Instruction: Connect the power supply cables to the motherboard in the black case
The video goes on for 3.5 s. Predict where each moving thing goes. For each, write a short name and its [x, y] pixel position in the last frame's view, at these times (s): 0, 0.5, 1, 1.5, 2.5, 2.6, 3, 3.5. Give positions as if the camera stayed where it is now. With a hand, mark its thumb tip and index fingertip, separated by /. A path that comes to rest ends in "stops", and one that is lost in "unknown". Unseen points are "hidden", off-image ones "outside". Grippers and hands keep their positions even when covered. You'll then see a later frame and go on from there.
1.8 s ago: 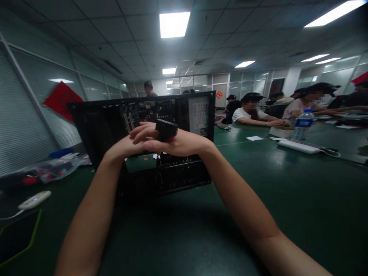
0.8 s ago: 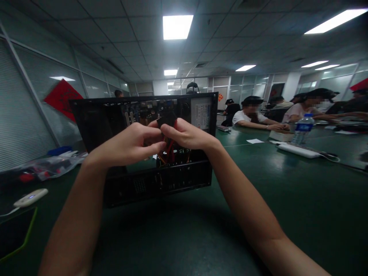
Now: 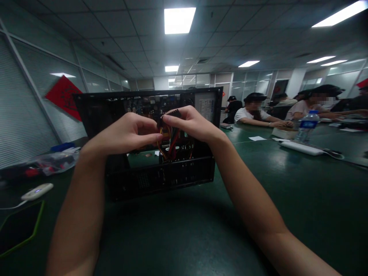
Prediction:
multicolored power cable bundle with black connector: [170, 133] [176, 133] [177, 135] [178, 139] [182, 133] [183, 135] [160, 122] [158, 123]
left hand: [164, 141]/[159, 144] [171, 135]/[167, 140] [171, 137]/[169, 126] [173, 143]/[171, 119] [183, 150]/[184, 119] [184, 151]/[187, 121] [158, 135]/[153, 96] [155, 125]/[153, 115]
right hand: [161, 120]/[163, 130] [167, 125]/[163, 120] [164, 118]/[158, 118] [163, 119]/[157, 120] [171, 90]/[149, 109] [171, 91]/[147, 114] [182, 123]/[166, 107] [154, 156]/[157, 152]

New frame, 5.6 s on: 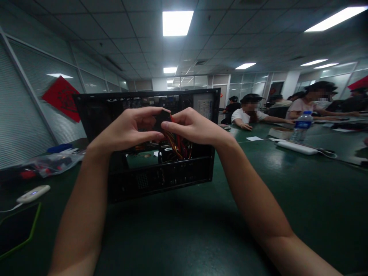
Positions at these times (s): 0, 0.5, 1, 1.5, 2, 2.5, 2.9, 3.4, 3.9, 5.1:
multicolored power cable bundle with black connector: [169, 136] [168, 136] [163, 136] [168, 132] [167, 141] [165, 150] [165, 151] stops
right hand: [157, 129]/[173, 139] [159, 125]/[168, 140] [162, 125]/[149, 116] [168, 121]/[161, 116] [171, 131]/[168, 131] [172, 146]/[173, 144] [174, 148]/[173, 144] [171, 149]/[172, 145] [170, 151]/[172, 146] [168, 145]/[167, 144]

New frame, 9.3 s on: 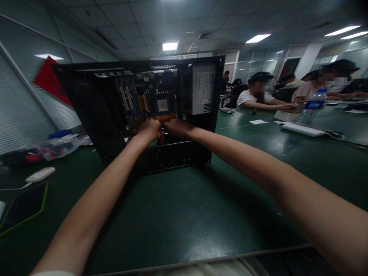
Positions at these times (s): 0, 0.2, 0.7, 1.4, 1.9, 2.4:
left hand: [160, 130]/[159, 131] [160, 131]/[159, 131] [161, 131]/[160, 130] [160, 131]/[159, 132] [155, 133]/[154, 138] [143, 157]/[139, 155]
right hand: [166, 129]/[166, 129] [167, 129]/[166, 128] [168, 129]/[166, 128] [166, 130]/[165, 128] [169, 130]/[170, 132] [172, 152]/[179, 147]

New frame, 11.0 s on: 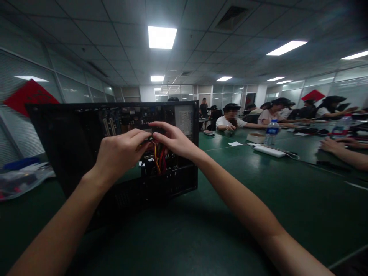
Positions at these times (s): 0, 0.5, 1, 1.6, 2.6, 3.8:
multicolored power cable bundle with black connector: [159, 152] [155, 153] [152, 160] [154, 165] [152, 166] [148, 165]
left hand: [149, 142]/[148, 137] [144, 141]/[145, 135] [140, 151]/[140, 149] [145, 160]/[145, 161] stops
right hand: [152, 136]/[148, 128] [162, 148]/[153, 135] [164, 155]/[161, 156] [163, 161]/[161, 161] [162, 163]/[160, 162] [154, 157]/[153, 157]

